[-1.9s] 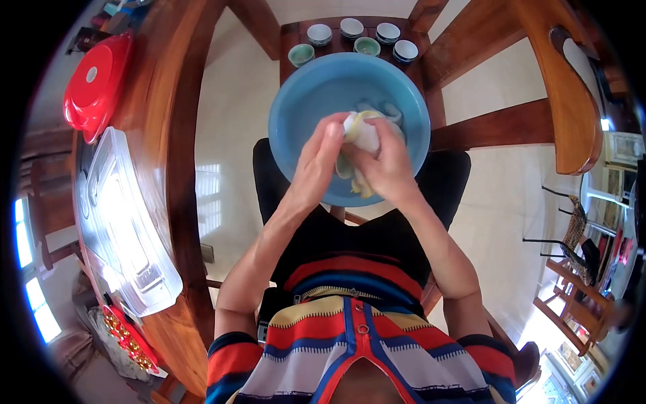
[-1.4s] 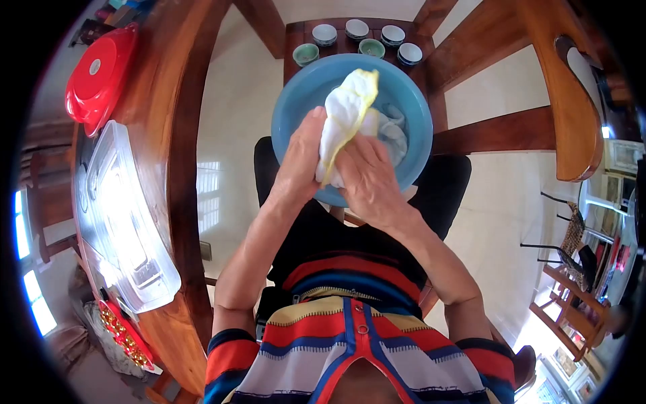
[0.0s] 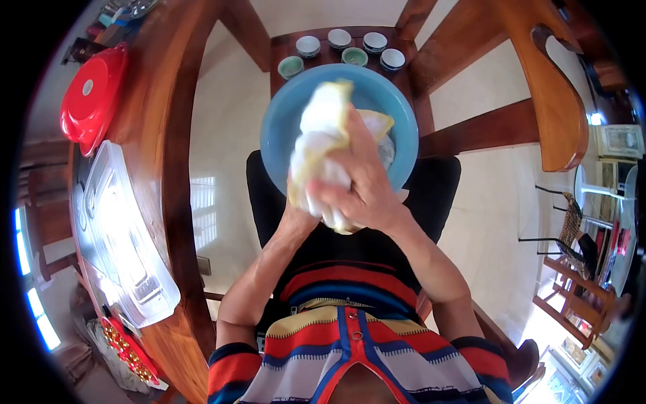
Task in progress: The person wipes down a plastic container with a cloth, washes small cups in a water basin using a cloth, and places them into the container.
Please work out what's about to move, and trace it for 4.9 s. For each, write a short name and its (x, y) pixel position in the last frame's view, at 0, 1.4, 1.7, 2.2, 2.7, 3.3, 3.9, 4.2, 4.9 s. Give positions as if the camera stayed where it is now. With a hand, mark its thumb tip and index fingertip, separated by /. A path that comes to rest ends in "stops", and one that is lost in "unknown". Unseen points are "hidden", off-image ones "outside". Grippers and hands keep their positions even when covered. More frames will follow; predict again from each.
pale green teacup: hidden (345, 149) (359, 184) (336, 176) (315, 168) (317, 165) (320, 162) stops
white cloth with yellow trim: (327, 151) (390, 147) (363, 152) (351, 158) (335, 172) (339, 195) (333, 152) (331, 183) (351, 184)
left hand: (341, 169)/(334, 143) (331, 148)/(351, 137) (356, 180)/(365, 168) (317, 135)/(349, 134) (303, 134)/(328, 133) (313, 143)/(329, 142) (312, 137)/(332, 130) (309, 130)/(342, 139) (305, 136)/(334, 137)
right hand: (316, 183)/(319, 144) (392, 119)/(373, 111) (381, 119)/(358, 120) (357, 171)/(366, 142) (340, 196)/(331, 168) (332, 194)/(322, 173) (317, 192)/(315, 164) (339, 204)/(324, 173) (352, 210)/(343, 179)

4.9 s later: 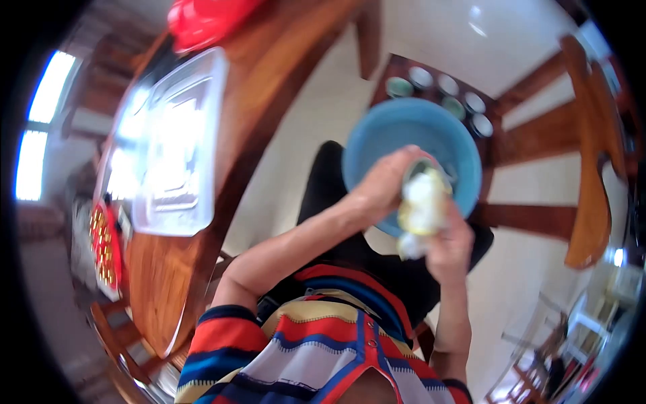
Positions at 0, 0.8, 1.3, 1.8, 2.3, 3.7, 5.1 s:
pale green teacup: (420, 174) (191, 77) (194, 78) (197, 80) stops
pale green teacup: (399, 88) (399, 88) (399, 88) (402, 87) (405, 90) (388, 76) hidden
white cloth with yellow trim: (422, 207) (418, 210) (439, 211) (462, 222) (434, 141) (285, 46) (285, 46)
wet grey washcloth: (456, 177) (456, 177) (456, 177) (456, 177) (456, 177) (437, 176) (409, 192)
left hand: (419, 151)/(435, 164) (205, 70)/(195, 69) (218, 37)/(203, 22) (401, 97)/(406, 93) (406, 91)/(410, 80) (406, 88)/(401, 62) (398, 178)/(407, 156)
right hand: (420, 227)/(426, 199) (441, 186)/(417, 171) (471, 186)/(452, 169) (493, 204)/(480, 188) (461, 118)/(443, 112) (438, 182)/(444, 169) (412, 165)/(408, 163)

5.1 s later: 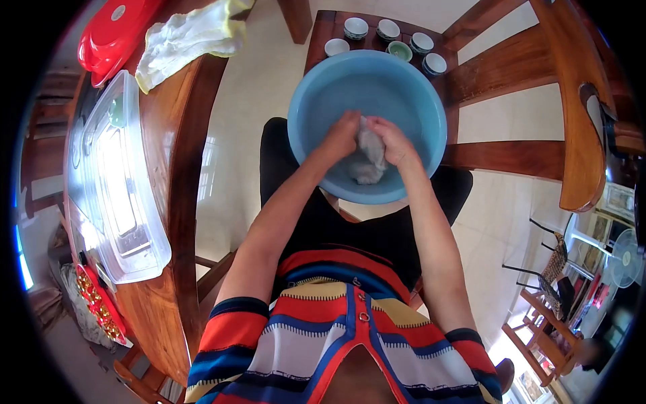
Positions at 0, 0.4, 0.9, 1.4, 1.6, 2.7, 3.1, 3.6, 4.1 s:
left hand: (355, 139)/(359, 113) (362, 140)/(355, 108) (358, 143)/(357, 107) (366, 143)/(352, 106) (366, 134)/(353, 106) (350, 103)/(352, 105) (352, 105)/(357, 113) (361, 114)/(353, 106) (365, 128)/(347, 120)
right hand: (366, 122)/(361, 121) (370, 149)/(365, 138) (362, 121)/(357, 116) (378, 135)/(374, 127) (371, 130)/(368, 121) (373, 142)/(369, 131) (362, 130)/(359, 119) (378, 121)/(372, 111) (376, 128)/(377, 124)

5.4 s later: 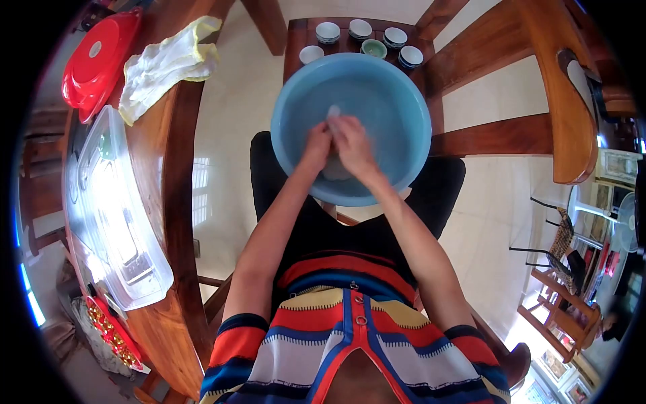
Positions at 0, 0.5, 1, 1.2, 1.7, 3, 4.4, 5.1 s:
pale green teacup: hidden (344, 123) (331, 119) (335, 126) hidden (355, 125) (364, 120) (364, 130)
wet grey washcloth: (336, 157) (345, 159) (333, 163) (339, 161) (338, 160) (356, 157) (361, 153) (371, 155)
left hand: (333, 127)/(339, 124) (336, 124)/(341, 130) (326, 120)/(332, 122) (326, 124)/(331, 125) (335, 127)/(341, 127) (352, 128)/(357, 131) (357, 123)/(363, 131) (356, 131)/(362, 137)
right hand: (336, 131)/(336, 118) (358, 116)/(354, 112) (338, 126)/(333, 121) (353, 120)/(352, 117) (338, 114)/(336, 110) (371, 138)/(367, 131) (370, 139)/(363, 130) (385, 125)/(377, 124)

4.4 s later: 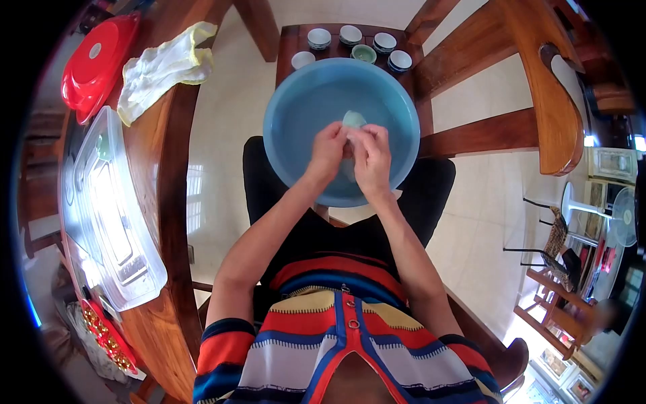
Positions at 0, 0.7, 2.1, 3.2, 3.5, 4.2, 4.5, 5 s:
pale green teacup: (353, 122) (353, 132) (359, 137) (358, 113) (357, 106) (346, 111) (342, 113) (347, 103)
wet grey washcloth: (350, 154) (360, 157) (361, 157) (356, 149) (358, 151) (351, 151) (353, 159) (365, 135)
left hand: (347, 126)/(353, 133) (345, 133)/(352, 139) (352, 131)/(352, 140) (365, 101)/(362, 105) (367, 103)/(366, 97) (350, 106)/(351, 113) (352, 109)/(351, 105) (316, 84)/(345, 82)
right hand: (359, 140)/(352, 132) (374, 127)/(366, 126) (378, 121)/(373, 120) (359, 121)/(353, 117) (366, 118)/(361, 116) (346, 134)/(343, 126) (352, 130)/(351, 125) (363, 121)/(369, 114)

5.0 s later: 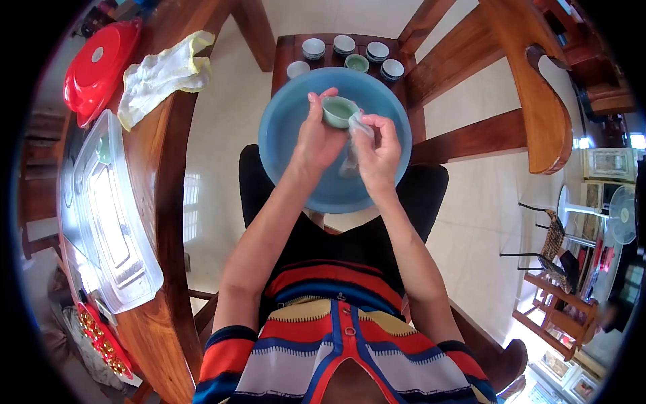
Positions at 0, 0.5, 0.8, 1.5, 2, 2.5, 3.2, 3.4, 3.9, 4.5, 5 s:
pale green teacup: (339, 111) (332, 118) (336, 120) (358, 119) (332, 133) (327, 133) (321, 133) (325, 141) (327, 137) (333, 131) (328, 124)
wet grey washcloth: (356, 141) (349, 147) (350, 146) (340, 154) (334, 160) (332, 171) (326, 170) (334, 170) (334, 157) (342, 163) (330, 164)
left hand: (309, 93)/(338, 91) (336, 109)/(339, 95) (342, 137)/(343, 105) (358, 134)/(362, 104) (320, 120)/(333, 125) (324, 127)/(329, 131) (304, 115)/(319, 115) (308, 118)/(323, 120) (330, 142)/(333, 139) (331, 131)/(338, 130) (321, 121)/(328, 123)
right hand: (355, 128)/(360, 121) (358, 118)/(359, 114) (352, 121)/(352, 111) (339, 140)/(341, 130) (331, 154)/(330, 144) (328, 143)/(327, 138) (329, 153)/(325, 139) (337, 146)/(334, 133) (339, 146)/(338, 136) (351, 131)/(344, 127) (335, 144)/(332, 129)

